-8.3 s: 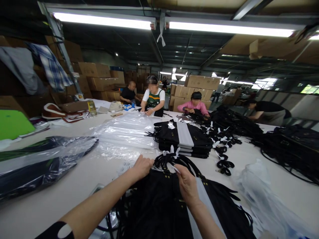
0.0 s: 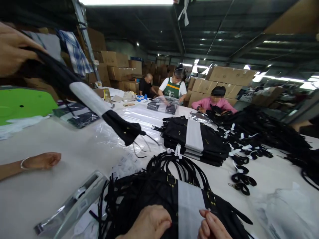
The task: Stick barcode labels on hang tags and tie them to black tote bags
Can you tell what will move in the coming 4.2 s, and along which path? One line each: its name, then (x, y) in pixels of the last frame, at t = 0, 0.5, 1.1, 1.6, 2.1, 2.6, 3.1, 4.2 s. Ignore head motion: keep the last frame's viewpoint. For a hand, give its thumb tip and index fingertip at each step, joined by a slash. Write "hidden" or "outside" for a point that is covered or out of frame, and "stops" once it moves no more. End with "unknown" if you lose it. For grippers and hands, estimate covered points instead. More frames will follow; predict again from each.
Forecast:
grey hang tag with barcode label: hidden (218, 238) hidden hidden hidden hidden (191, 222) (182, 212)
thin tag fastener string: hidden hidden hidden hidden (175, 184) (173, 185) (175, 184) (179, 193)
left hand: (166, 224)/(170, 232) (174, 226)/(172, 232) (164, 175)/(167, 177) (155, 229)/(154, 230) (164, 179)/(170, 178) (165, 179)/(167, 183) (171, 186)/(174, 189) (175, 194)/(177, 197)

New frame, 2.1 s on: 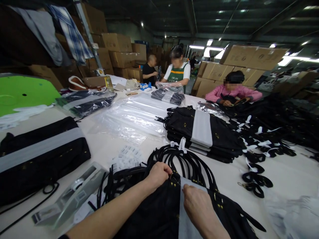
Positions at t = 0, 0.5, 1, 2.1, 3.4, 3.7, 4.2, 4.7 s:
grey hang tag with barcode label: hidden hidden (193, 229) (183, 217) (183, 220) (183, 221) stops
thin tag fastener string: (177, 183) (175, 183) (177, 184) (180, 194) (178, 192) (178, 192) (178, 187) (179, 191)
left hand: (165, 176)/(171, 176) (165, 176)/(168, 181) (172, 185)/(175, 190) (177, 193)/(178, 197) (174, 191)/(176, 197) (174, 191)/(177, 197) (176, 192)/(179, 197) (179, 196)/(183, 204)
right hand: (191, 190)/(185, 194) (186, 200)/(183, 195) (189, 216)/(188, 208) (185, 198)/(182, 192) (190, 197)/(189, 196) (188, 199)/(189, 195) (186, 190)/(187, 182) (183, 188)/(187, 177)

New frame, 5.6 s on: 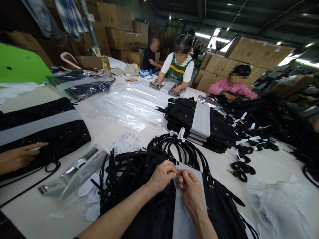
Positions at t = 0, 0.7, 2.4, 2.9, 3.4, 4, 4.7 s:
grey hang tag with barcode label: (179, 196) (180, 195) (172, 173) (174, 173) (175, 175) (187, 183) (182, 177)
white hang tag in shiny plastic sleeve: hidden hidden hidden hidden hidden (242, 227) (189, 222)
left hand: (175, 175)/(177, 178) (173, 175)/(174, 180) (172, 178)/(166, 173) (172, 178)/(168, 176) (174, 178)/(170, 177) (191, 189)/(191, 180) (188, 195)/(188, 194)
right hand: (183, 171)/(182, 172) (178, 172)/(177, 175) (248, 221)/(250, 219) (257, 233)/(248, 221) outside/(264, 232) (254, 236)/(242, 217) (201, 222)/(193, 208)

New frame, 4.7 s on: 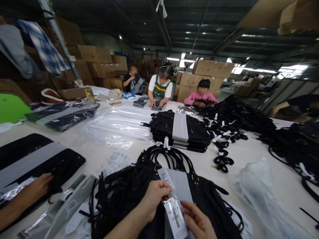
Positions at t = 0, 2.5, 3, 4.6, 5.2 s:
grey hang tag with barcode label: (166, 178) (166, 178) (168, 183) (142, 197) (132, 189)
white hang tag in shiny plastic sleeve: (175, 216) (161, 226) (182, 199) hidden (176, 212)
left hand: (171, 192)/(172, 192) (164, 212)/(166, 216) (168, 175)/(167, 174) (163, 169)/(159, 163) (159, 170)/(160, 165)

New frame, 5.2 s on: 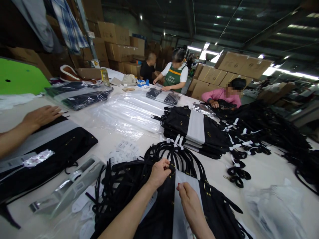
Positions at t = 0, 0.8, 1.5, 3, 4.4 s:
grey hang tag with barcode label: (150, 204) (150, 204) (150, 204) (150, 204) (155, 195)
white hang tag in shiny plastic sleeve: (187, 226) (184, 212) (185, 210) (176, 183) (172, 180)
left hand: (169, 171)/(171, 166) (167, 174)/(172, 164) (163, 169)/(172, 162) (158, 159)/(163, 161) (166, 178)/(166, 173)
right hand: (181, 183)/(180, 194) (174, 174)/(172, 181) (171, 176)/(170, 176) (174, 184)/(175, 176) (170, 173)/(171, 176)

